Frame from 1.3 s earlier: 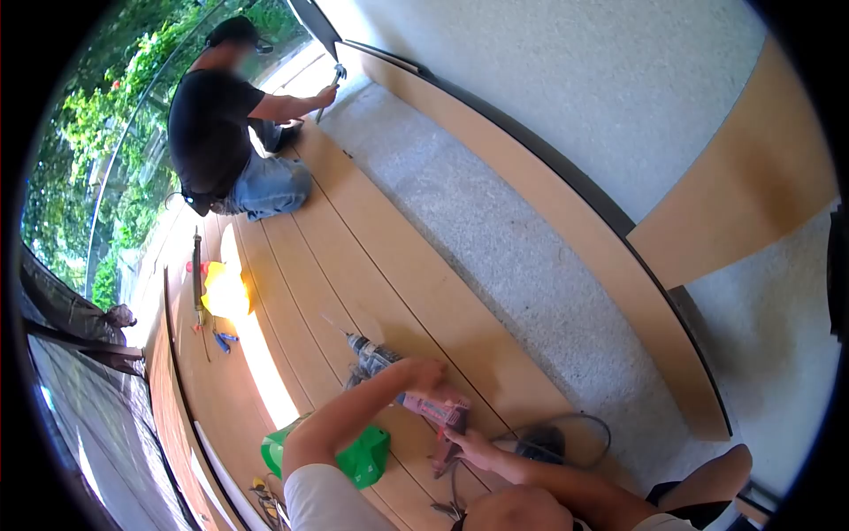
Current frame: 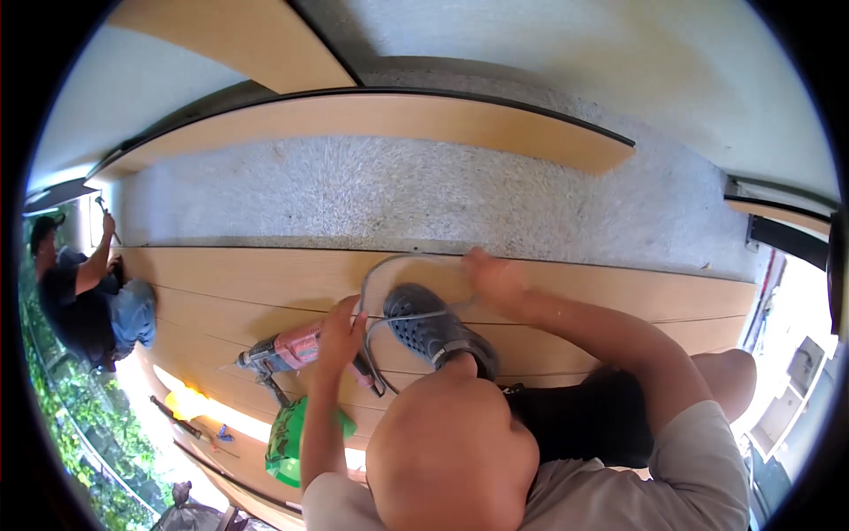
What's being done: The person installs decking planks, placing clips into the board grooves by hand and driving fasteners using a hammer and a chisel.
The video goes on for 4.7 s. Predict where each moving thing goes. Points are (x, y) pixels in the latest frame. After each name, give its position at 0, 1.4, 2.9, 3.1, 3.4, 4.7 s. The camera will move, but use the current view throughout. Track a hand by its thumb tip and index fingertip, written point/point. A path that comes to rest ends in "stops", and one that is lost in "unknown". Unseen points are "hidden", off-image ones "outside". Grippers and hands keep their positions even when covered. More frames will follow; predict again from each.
orange air blow gun with hose: hidden (446, 432) (451, 519) (415, 458) (510, 309) (474, 251)
left hand: (368, 319)/(357, 300) (490, 401)/(486, 388) (450, 530)/outside (435, 481)/(434, 476) (551, 376)/(535, 346) (414, 377)/(411, 378)
right hand: (474, 282)/(476, 271) (565, 268)/(565, 263) (520, 336)/(524, 328) (511, 392)/(516, 383) (505, 328)/(491, 302) (489, 251)/(503, 242)

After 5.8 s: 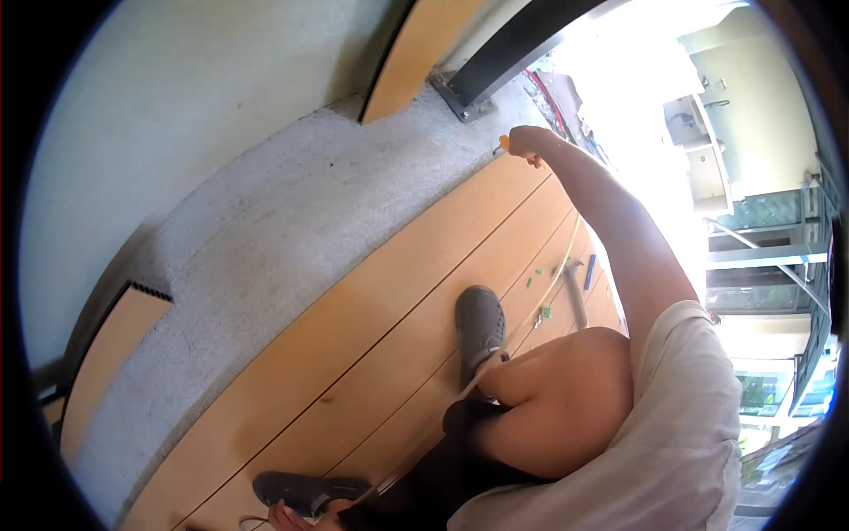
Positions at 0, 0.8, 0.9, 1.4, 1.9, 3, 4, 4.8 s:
orange air blow gun with hose: (507, 143) (531, 121) (529, 123) (503, 131) (467, 124) (537, 139) (555, 246) (347, 251)
left hand: (283, 494)/(283, 498) (369, 471)/(366, 473) (391, 453)/(387, 454) (385, 431)/(377, 428) (411, 430)/(401, 416) (389, 447)/(385, 431) (410, 446)/(402, 436) (395, 482)/(386, 481)
right hand: (513, 149)/(521, 153) (534, 125)/(534, 126) (538, 129)/(543, 135) (521, 145)/(519, 137) (486, 140)/(488, 131) (543, 150)/(545, 152) (565, 255)/(567, 252) (365, 258)/(371, 251)

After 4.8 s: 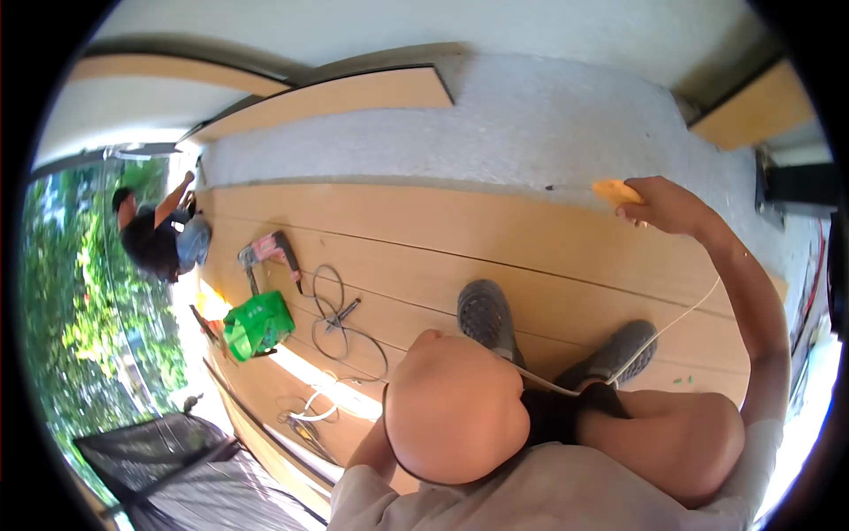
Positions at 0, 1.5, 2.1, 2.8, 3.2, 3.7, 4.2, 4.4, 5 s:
orange air blow gun with hose: (616, 192) (437, 312) hidden hidden hidden hidden hidden hidden hidden
green wall plug: (678, 381) (678, 381) (678, 381) (678, 381) (682, 385) (699, 352) (760, 291) (758, 264) hidden
left hand: (450, 362)/(447, 355) (458, 323)/(432, 308) (430, 346)/(421, 325) (414, 291)/(419, 274) (434, 256)/(447, 246) (538, 225)/(544, 215) (657, 243)/(667, 230) stops
right hand: (623, 209)/(629, 211) (438, 325)/(447, 324) (745, 268)/(748, 256) (669, 416)/(675, 418) (680, 384)/(685, 384) (701, 361)/(703, 360) (760, 293)/(761, 292) (760, 268)/(759, 269) (758, 265)/(758, 269)

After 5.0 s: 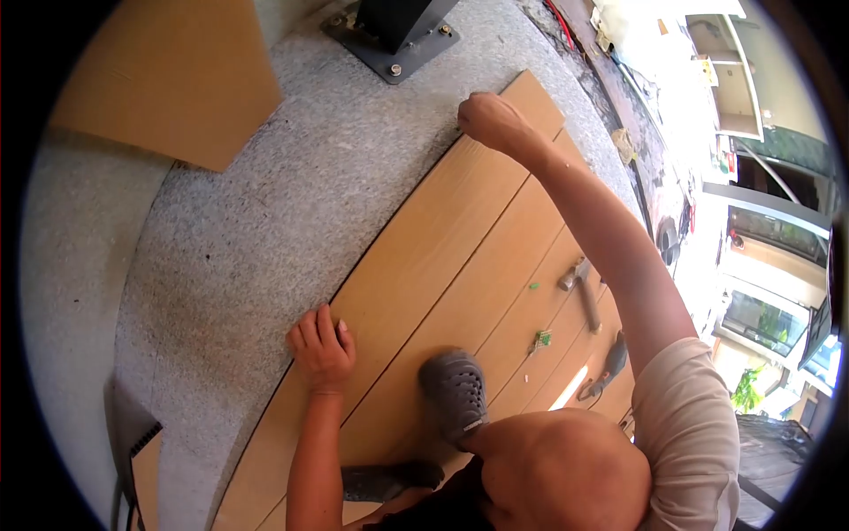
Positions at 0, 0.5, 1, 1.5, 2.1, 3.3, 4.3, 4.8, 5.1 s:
claw hammer with wooden handle: (585, 292) (585, 292) (585, 292) (586, 289) (572, 213) (515, 160) (506, 165) (505, 161) (500, 161)
right hand: (468, 119)/(472, 122) (461, 119)/(460, 119) (484, 98)/(494, 99) (587, 304)/(596, 288) (564, 248)/(560, 240) (506, 175)/(507, 197) (497, 186)/(507, 197) (493, 179)/(504, 193) (489, 180)/(499, 197)

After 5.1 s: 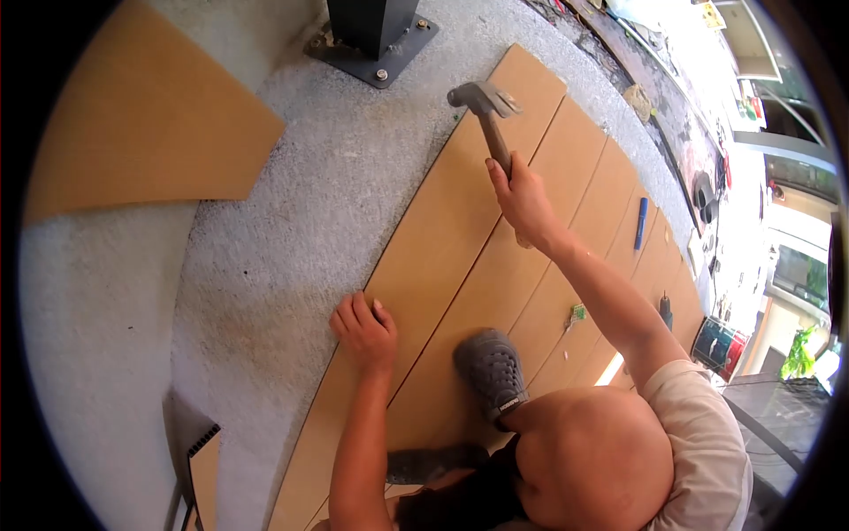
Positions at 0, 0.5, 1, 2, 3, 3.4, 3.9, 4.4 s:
claw hammer with wooden handle: (496, 142) (489, 148) (608, 199) (612, 238) stops
block of green wall plugs: (578, 312) (578, 312) (578, 312) (581, 310) (579, 310) (579, 310) (579, 310) (589, 289)
metal decking clip: (570, 323) (570, 323) (570, 323) (578, 328) (615, 373) (541, 284) (492, 201) (461, 199)
metal decking clip: hidden hidden hidden hidden (571, 261) (494, 246) (605, 129) (605, 129)
left hand: (372, 302)/(361, 293) (373, 301)/(361, 294) (374, 300)/(362, 293) (382, 311)/(364, 295) (554, 365)/(559, 329) (524, 270)/(526, 270) (479, 204)/(479, 203) (462, 193)/(460, 197)
right hand: (488, 162)/(503, 177) (484, 163)/(497, 181) (597, 201)/(601, 209) (567, 330)/(573, 329) (620, 360)/(615, 345) (551, 274)/(539, 265) (588, 261)/(586, 256) (594, 298)/(602, 277)

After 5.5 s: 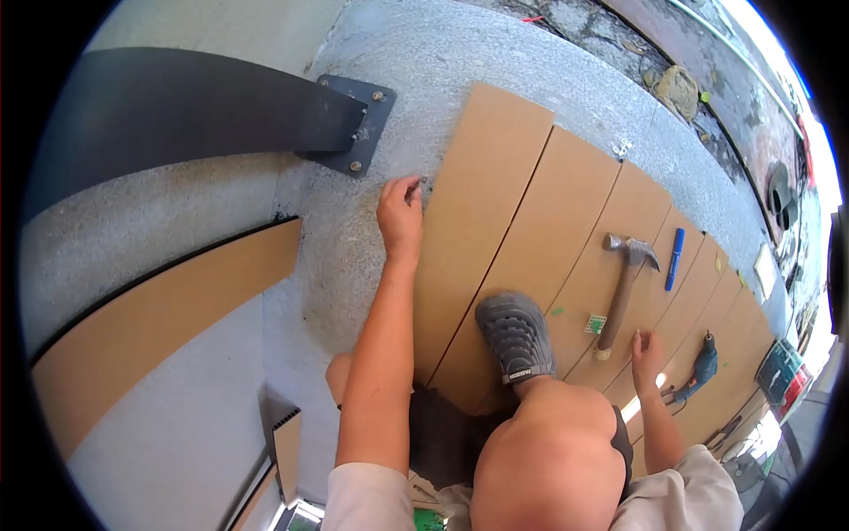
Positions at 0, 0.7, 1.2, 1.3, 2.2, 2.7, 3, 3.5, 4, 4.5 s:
right hand: (636, 335)/(640, 338) (641, 321)/(640, 323) (634, 311)/(638, 308) (620, 301)/(633, 294) (613, 287)/(632, 281) (613, 286)/(634, 276) (615, 284)/(635, 276) (619, 282)/(635, 277) (500, 189)/(491, 183) (431, 182)/(427, 184)

